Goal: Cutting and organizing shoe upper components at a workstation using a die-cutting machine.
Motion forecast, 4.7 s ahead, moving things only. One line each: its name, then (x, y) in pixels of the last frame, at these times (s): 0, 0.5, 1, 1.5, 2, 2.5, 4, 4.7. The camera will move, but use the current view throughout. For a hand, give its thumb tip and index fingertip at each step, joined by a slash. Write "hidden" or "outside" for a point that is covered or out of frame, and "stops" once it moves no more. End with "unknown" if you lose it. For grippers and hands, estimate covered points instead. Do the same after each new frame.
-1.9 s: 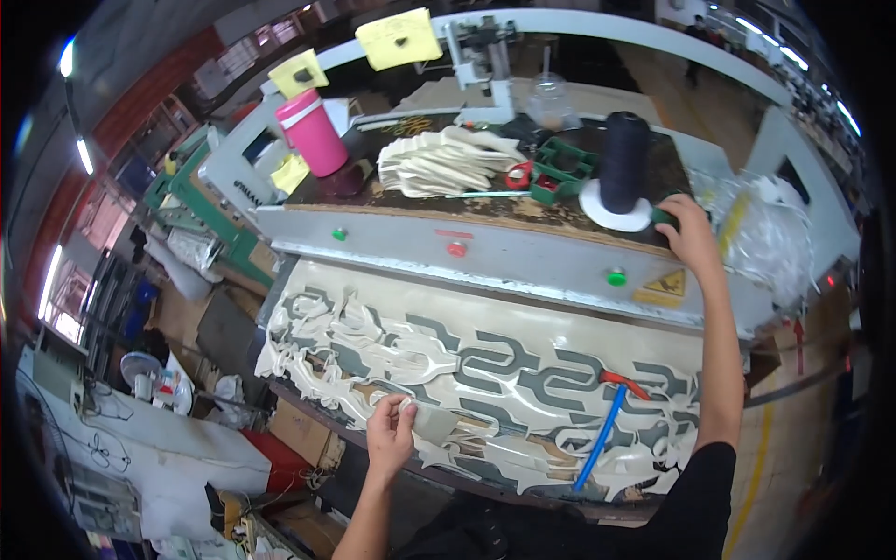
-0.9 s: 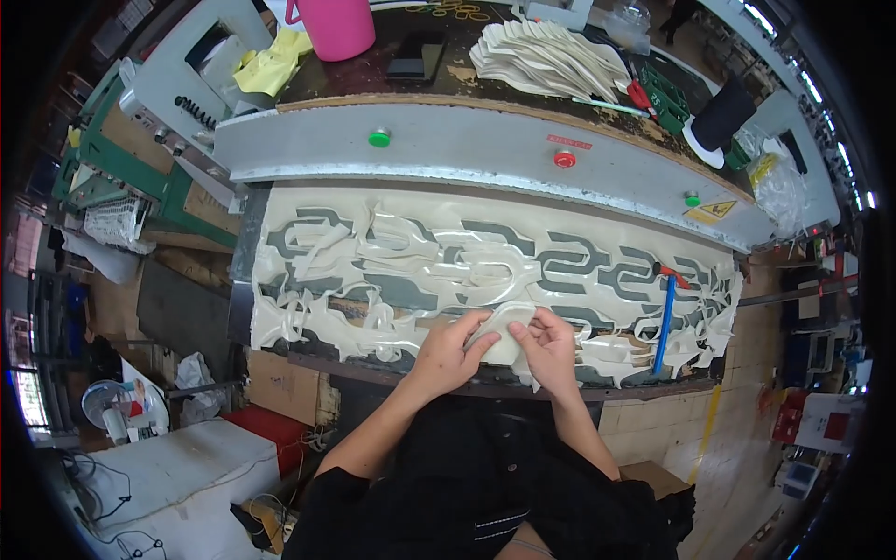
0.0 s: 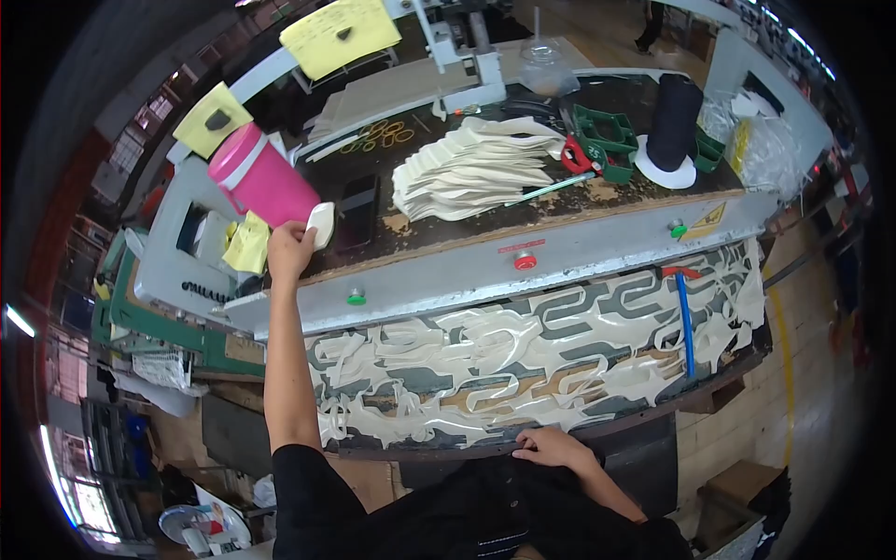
small stack of cream patches: (321, 224) (345, 213) stops
blue-handled hammer with red head: (685, 316) (685, 316) (685, 316) (686, 312) (753, 191) (688, 152) stops
stack of cream U-shaped pieces: (500, 336) (500, 336) (500, 336) (500, 336) (500, 336) (500, 336) (519, 365) (539, 383)
left hand: (313, 232)/(304, 231) (326, 244)/(320, 229) (501, 427)/(493, 413) (499, 434)/(489, 428) (498, 454)/(489, 452) (492, 463)/(489, 461) (490, 468)/(488, 462) (485, 463)/(485, 454)
right hand: (515, 457)/(521, 444) (524, 427)/(526, 420) (640, 345)/(648, 339) (695, 340)/(699, 355) (750, 237)/(751, 252) (694, 157)/(699, 153) (527, 364)/(530, 343) (538, 396)/(539, 393)

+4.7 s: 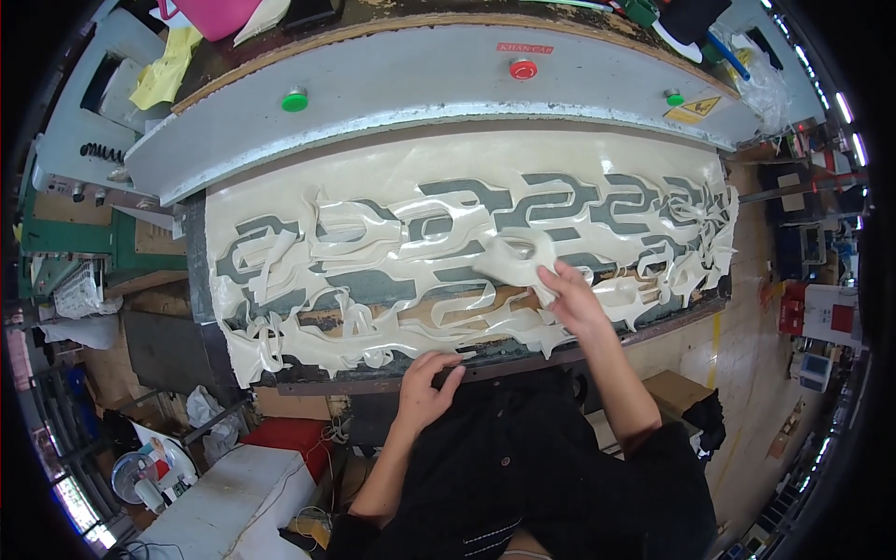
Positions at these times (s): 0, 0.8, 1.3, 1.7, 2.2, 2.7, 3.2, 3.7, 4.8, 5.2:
stack of cream U-shaped pieces: (515, 260) (528, 301) (604, 393) (580, 432) (580, 444) (610, 390) (518, 303) (524, 292) (538, 323) (537, 311)
stack of cream U-shaped pieces: (431, 232) (431, 232) (431, 232) (431, 232) (431, 232) (431, 232) (435, 227) (451, 217) (504, 284) hidden
left hand: (464, 369)/(462, 356) (513, 331)/(511, 295) (471, 351)/(467, 303) (488, 325)/(512, 284) (250, 292)/(279, 249) (134, 377)/(130, 363) (469, 243)/(465, 227) (455, 236)/(457, 230) (513, 329)/(537, 317) (501, 314)/(518, 304)
right hand: (531, 278)/(527, 273) (521, 309)/(507, 294) (590, 394)/(576, 393) (562, 444)/(554, 444) (567, 452)/(559, 451) (592, 399)/(584, 406) (516, 301)/(494, 305) (512, 290)/(491, 295) (550, 297)/(507, 313) (520, 332)/(504, 333)

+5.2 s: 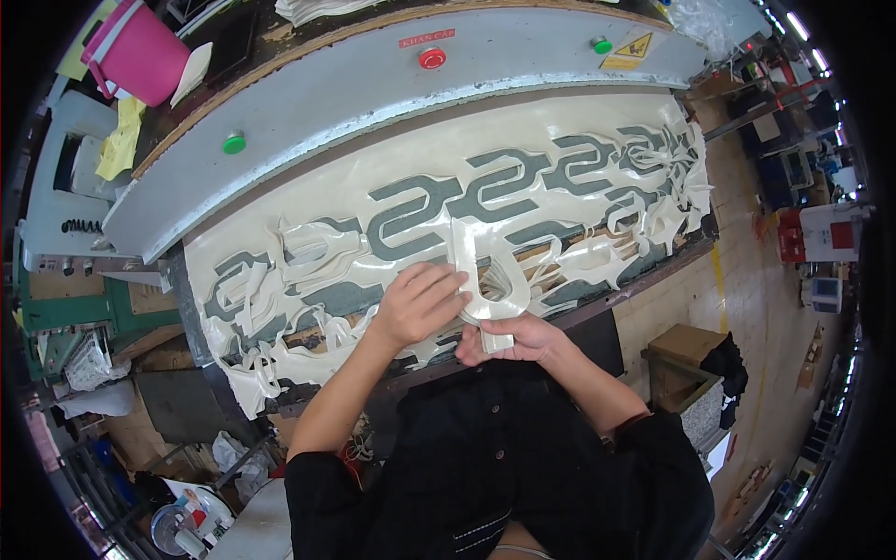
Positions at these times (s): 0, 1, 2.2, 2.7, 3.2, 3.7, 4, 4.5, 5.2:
stack of cream U-shaped pieces: (490, 294) (507, 306) (505, 303) (471, 328) (473, 313) (496, 295) (460, 280) (394, 348) (327, 406)
stack of cream U-shaped pieces: (319, 252) (314, 256) (310, 245) (452, 291) hidden hidden hidden hidden hidden
left hand: (454, 304)/(466, 292) (352, 273)/(341, 252) (318, 254)/(305, 215) (445, 358)/(486, 310) (461, 362)/(508, 323) (326, 279)/(307, 251) (267, 301)/(243, 278) (274, 307)/(265, 293) (274, 304)/(273, 299)
right hand: (479, 319)/(466, 323) (490, 324)/(483, 333) (486, 314)/(479, 329) (504, 275)/(430, 313) (496, 350)/(442, 330) (481, 323)/(468, 322) (448, 306)/(444, 315) (381, 363)/(379, 367) (317, 420)/(317, 419)

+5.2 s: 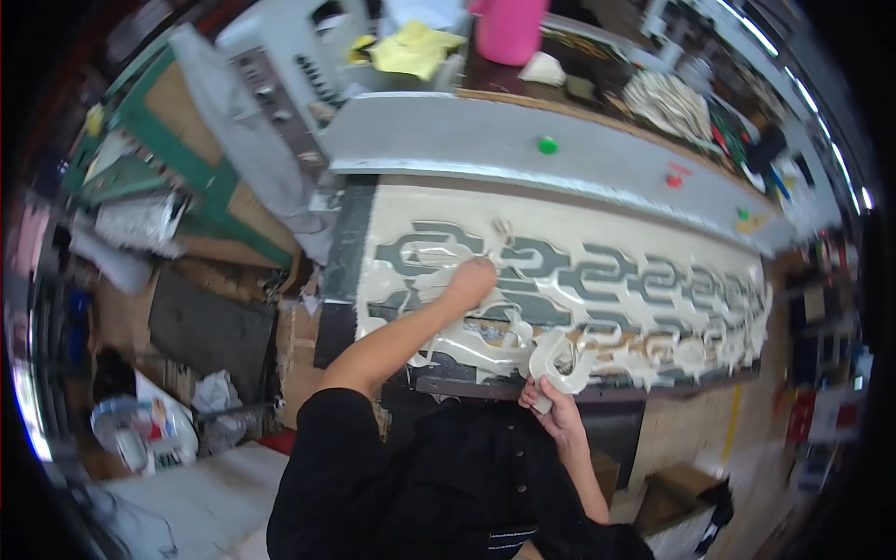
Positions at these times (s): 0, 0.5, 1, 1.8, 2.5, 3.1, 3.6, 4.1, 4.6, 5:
stack of cream U-shaped pieces: (557, 367) (564, 359) (593, 344) (606, 335) (597, 329) (592, 327) (553, 342) (530, 323) (496, 298) (563, 319)
stack of cream U-shaped pieces: (451, 269) (454, 271) (461, 267) (558, 334) hidden hidden hidden hidden hidden hidden
left hand: (478, 279)/(478, 274) (490, 280)/(488, 274) (465, 256)/(461, 239) (554, 333)/(547, 318) (584, 358)/(601, 345) (576, 378)/(584, 363) (258, 112)/(246, 129) (396, 254)/(397, 242) (449, 322)/(463, 298) (496, 301)/(517, 261)
right hand: (540, 377)/(527, 380) (550, 370)/(540, 375) (578, 348)/(569, 353) (573, 333)/(569, 334) (606, 335)/(570, 327) (573, 348)/(562, 345) (525, 361)/(523, 351) (505, 322)/(494, 302) (449, 326)/(482, 252) (510, 301)/(511, 267)

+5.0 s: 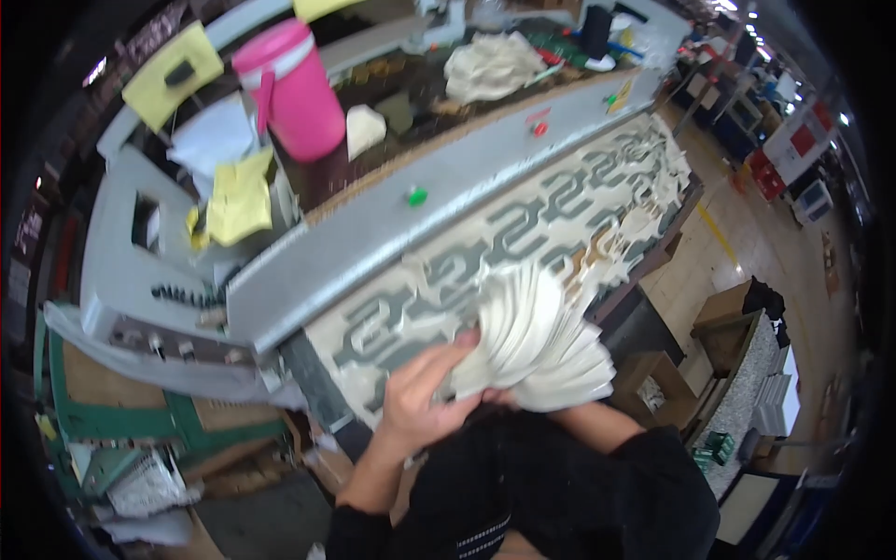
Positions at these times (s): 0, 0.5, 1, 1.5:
stack of cream U-shaped pieces: (539, 347) (586, 236) (611, 195) (602, 165)
left hand: (478, 378)/(469, 342) (546, 289)/(542, 275) (559, 228)/(574, 202) (571, 208)/(575, 186)
right hand: (489, 371)/(465, 335) (583, 251)/(563, 240) (581, 210)/(558, 210) (595, 182)/(562, 171)

